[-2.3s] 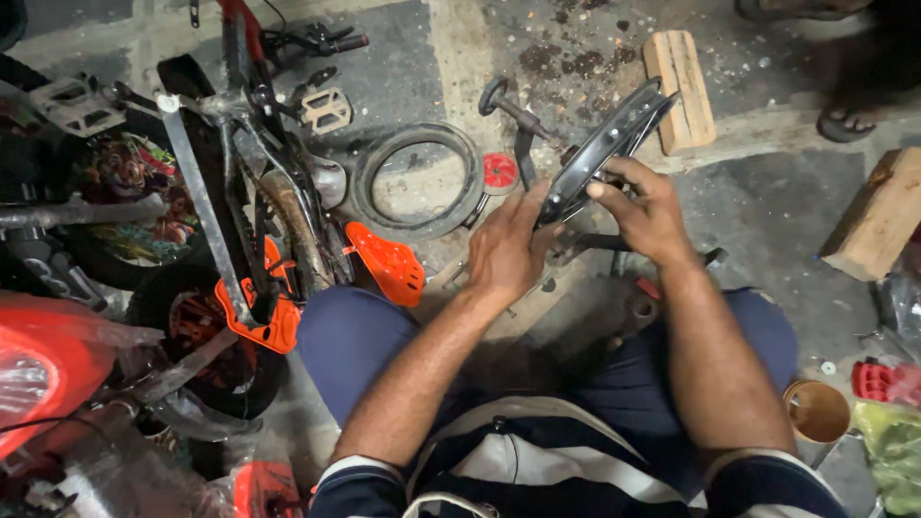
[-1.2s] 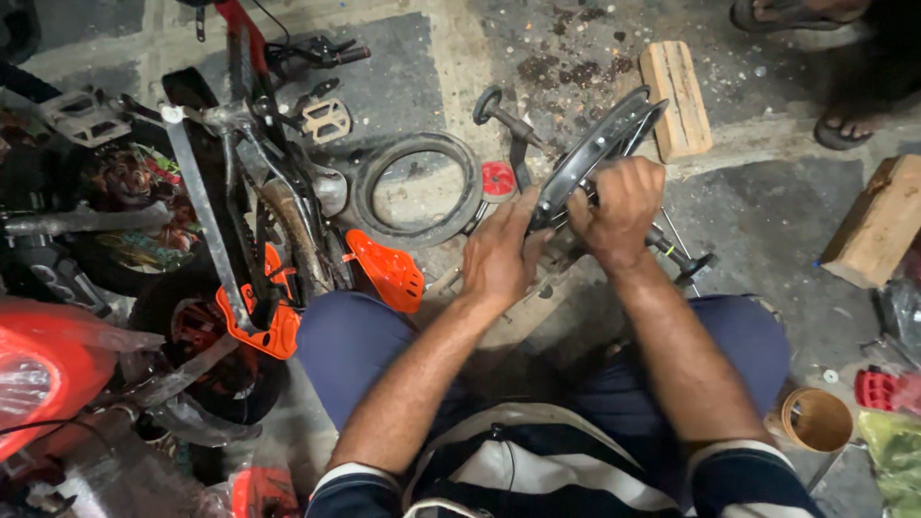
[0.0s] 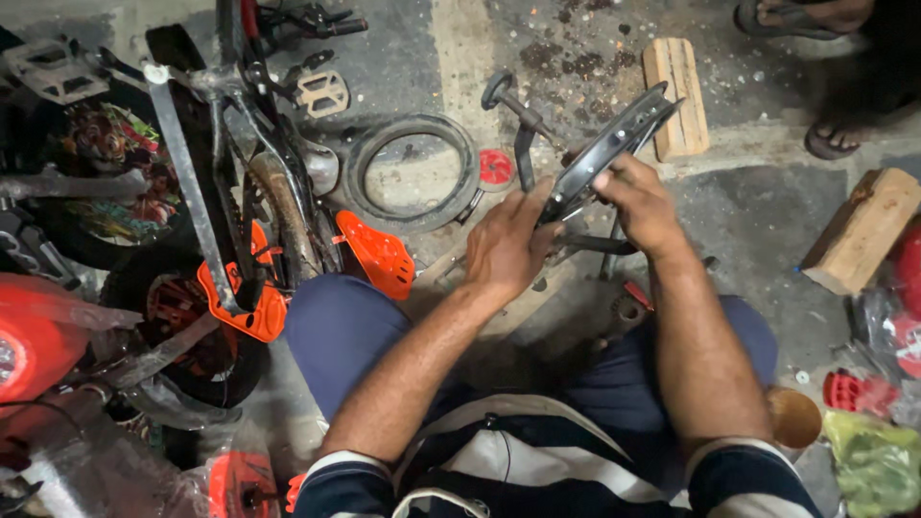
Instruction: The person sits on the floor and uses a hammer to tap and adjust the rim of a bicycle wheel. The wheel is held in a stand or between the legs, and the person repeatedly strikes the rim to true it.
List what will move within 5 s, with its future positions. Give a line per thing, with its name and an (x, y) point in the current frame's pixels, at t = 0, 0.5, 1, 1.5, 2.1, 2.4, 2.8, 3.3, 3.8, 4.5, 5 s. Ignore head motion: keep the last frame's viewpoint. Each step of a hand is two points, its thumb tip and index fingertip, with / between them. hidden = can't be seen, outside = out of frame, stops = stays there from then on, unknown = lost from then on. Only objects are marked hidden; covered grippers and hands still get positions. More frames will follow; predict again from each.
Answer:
small black spoked wheel rim: (606, 154) (604, 156) (609, 150) (607, 157) (602, 155) (602, 155) (589, 164) (593, 162) (591, 160) (596, 154) (600, 154)
small metal spoke wrench: hidden (610, 186) (609, 179) (609, 181) (609, 184) (598, 186) (582, 190) (591, 184) hidden hidden (602, 185)
right hand: (599, 181)/(588, 164) (594, 187)/(597, 172) (589, 190)/(594, 167) (598, 184)/(593, 174) (589, 185)/(596, 173) (589, 182)/(583, 173) (565, 194)/(586, 177) (563, 192)/(582, 164) (582, 178)/(574, 171) (588, 183)/(582, 171) (575, 181)/(603, 177)

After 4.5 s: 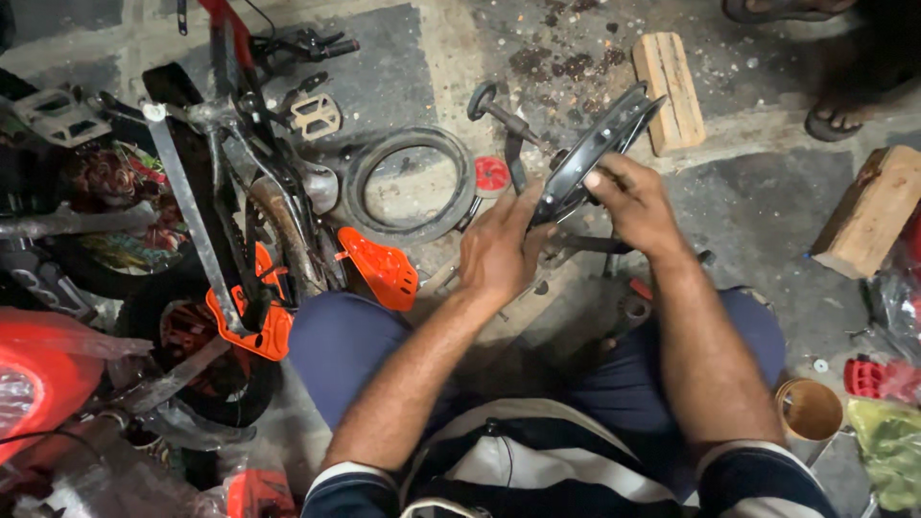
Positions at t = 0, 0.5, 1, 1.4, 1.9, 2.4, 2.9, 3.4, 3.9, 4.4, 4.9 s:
right hand: (588, 183)/(581, 170) (574, 183)/(602, 176) (582, 200)/(581, 172) (583, 191)/(596, 173) (576, 186)/(595, 162) (589, 179)/(578, 163) (574, 179)/(598, 173) (582, 191)/(576, 164) (588, 188)/(591, 172) (576, 182)/(595, 162) (591, 172)/(581, 157)

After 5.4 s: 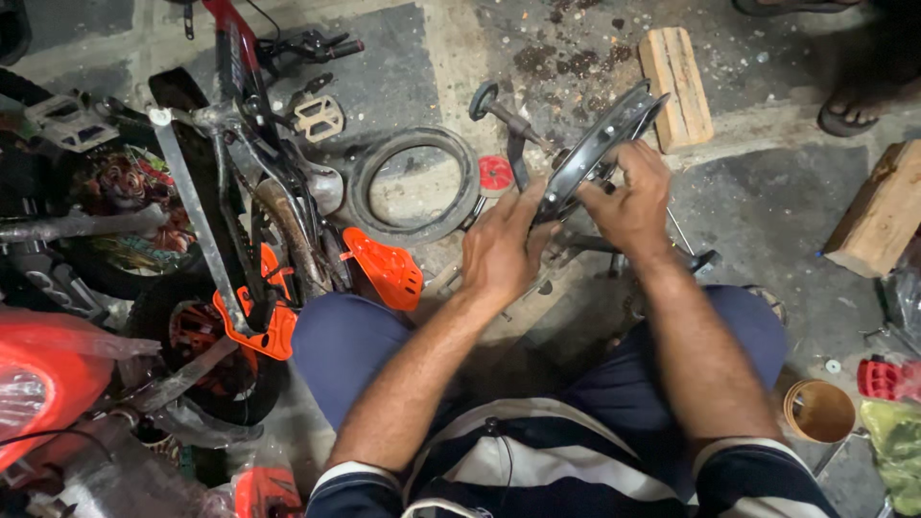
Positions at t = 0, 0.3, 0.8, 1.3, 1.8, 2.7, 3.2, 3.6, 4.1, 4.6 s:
small black spoked wheel rim: (599, 151) (593, 151) (583, 158) (589, 150) (592, 155) (756, 153) (740, 148) (791, 219) (761, 302) (652, 222)
metal truing stand with knobs: (564, 217) (564, 217) (564, 217) (564, 217) (566, 221) (698, 179) (704, 168) (719, 214) (719, 270) (688, 220)
small metal spoke wrench: (607, 176) (637, 156) (691, 120) (658, 164) (684, 162) hidden hidden hidden (880, 323) hidden
brown cardboard sheet: (517, 299) (517, 299) (517, 299) (517, 299) (517, 299) (517, 299) (505, 231) (535, 174) (597, 180) (678, 213)
left hand: (556, 228)/(541, 178) (550, 225)/(537, 173) (519, 258)/(499, 215) (535, 237)/(515, 203) (474, 251)/(444, 251) (600, 282)/(570, 237) (621, 201)/(587, 169) (580, 143)/(566, 122) (593, 161)/(589, 135) (626, 209)/(619, 178)
right hand: (574, 179)/(596, 162) (593, 167)/(586, 166) (694, 139)/(707, 129) (641, 175)/(669, 161) (661, 169)/(689, 165) (801, 172)/(840, 160) (777, 192)/(802, 189) (749, 318)/(768, 294) (876, 325)/(886, 337) (683, 291)/(707, 282)

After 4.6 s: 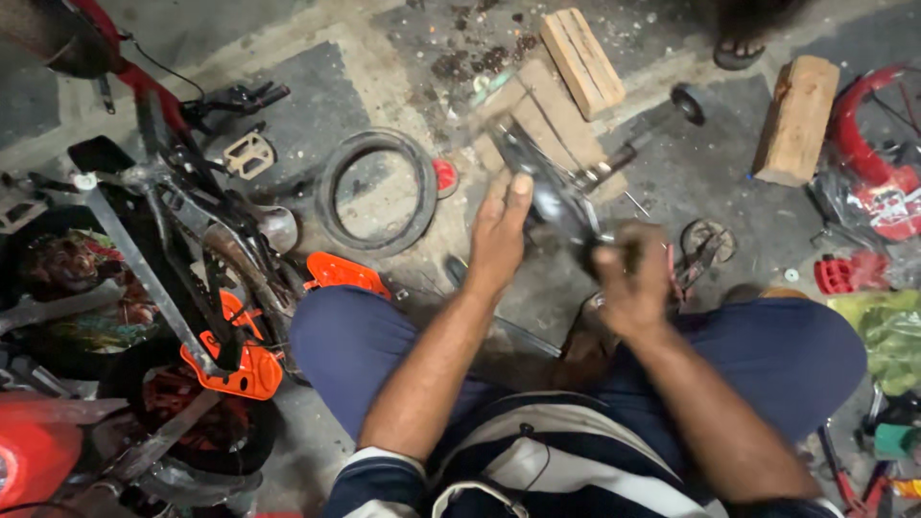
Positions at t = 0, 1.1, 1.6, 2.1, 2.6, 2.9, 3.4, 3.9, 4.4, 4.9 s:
small black spoked wheel rim: (550, 194) (460, 175) (454, 175) (473, 177) (484, 198) (474, 201) (471, 199) (465, 211) (469, 189) (467, 195)
metal truing stand with knobs: (590, 187) (531, 179) (510, 213) (516, 206) (505, 219) stops
small metal spoke wrench: hidden hidden hidden hidden (543, 198) (507, 193) (483, 217) (476, 219) (497, 188) (488, 188)
left hand: (529, 188)/(522, 164) (456, 196)/(431, 176) (440, 223)/(418, 204) (470, 263)/(427, 239) (489, 237)/(438, 187) (477, 237)/(434, 181) (458, 175)/(434, 136) (475, 106)/(478, 103) (475, 250)/(430, 189) (483, 241)/(436, 173)
right hand: (603, 252)/(624, 240) (627, 103)/(622, 111) (620, 155)/(609, 163) (627, 163)/(631, 174) (535, 213)/(553, 202) (504, 202)/(516, 191) (475, 228)/(475, 210) (472, 231)/(467, 213) (494, 208)/(502, 188) (486, 206)/(493, 187)

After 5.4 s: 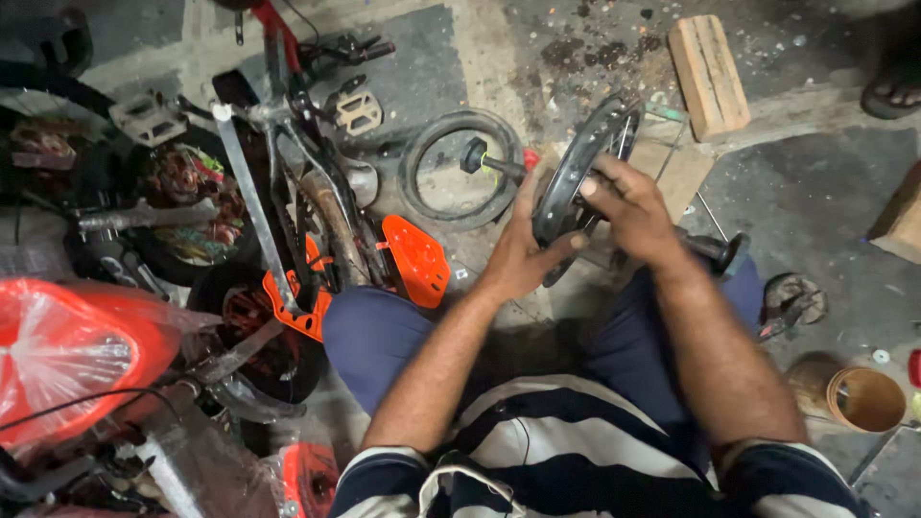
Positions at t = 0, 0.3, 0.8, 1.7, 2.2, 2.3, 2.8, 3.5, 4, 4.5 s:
small metal spoke wrench: (603, 187) (599, 190) (602, 191) (606, 195) (608, 198) (608, 200) (605, 199) (612, 206) (617, 211) (615, 199)
left hand: (585, 242)/(535, 159) (581, 250)/(533, 170) (585, 246)/(532, 165) (600, 251)/(535, 169) (600, 254)/(536, 176) (600, 252)/(534, 175) (598, 227)/(575, 162) (581, 257)/(552, 188) stops
right hand: (585, 191)/(577, 172) (583, 197)/(598, 165) (602, 192)/(603, 177) (592, 188)/(589, 177) (595, 192)/(605, 178) (592, 198)/(603, 187) (607, 211)/(618, 198) (606, 181)/(590, 183) (598, 215)/(607, 191) (595, 217)/(596, 188)

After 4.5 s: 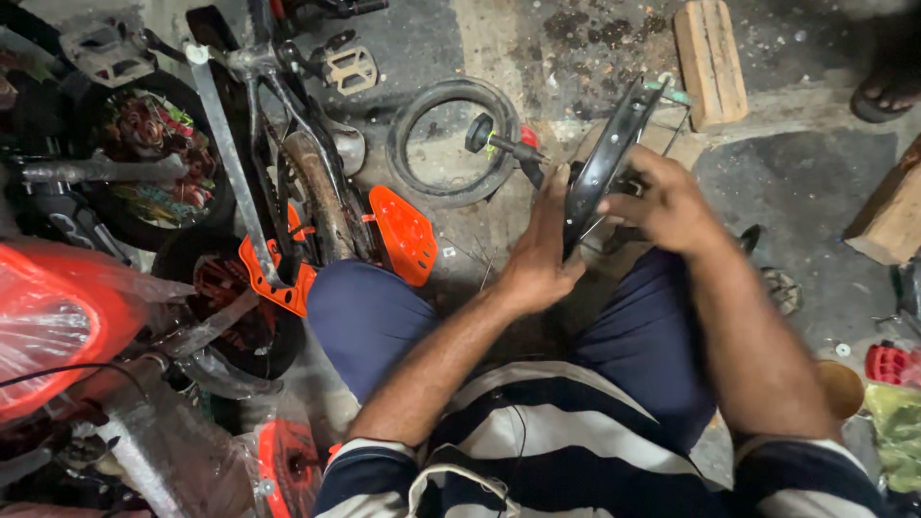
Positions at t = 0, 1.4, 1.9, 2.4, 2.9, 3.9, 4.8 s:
small metal spoke wrench: (623, 187) (623, 193) (627, 189) (625, 192) (624, 195) (630, 209) (630, 175)
left hand: (587, 249)/(559, 168) (582, 258)/(558, 172) (587, 253)/(560, 173) (593, 246)/(558, 171) (585, 257)/(556, 173) (620, 209)/(589, 127) (623, 230)/(571, 133)
right hand: (601, 204)/(604, 174) (603, 192)/(611, 175) (599, 195)/(614, 169) (611, 192)/(599, 168) (604, 200)/(612, 176) (605, 209)/(604, 194) (606, 198)/(603, 154)

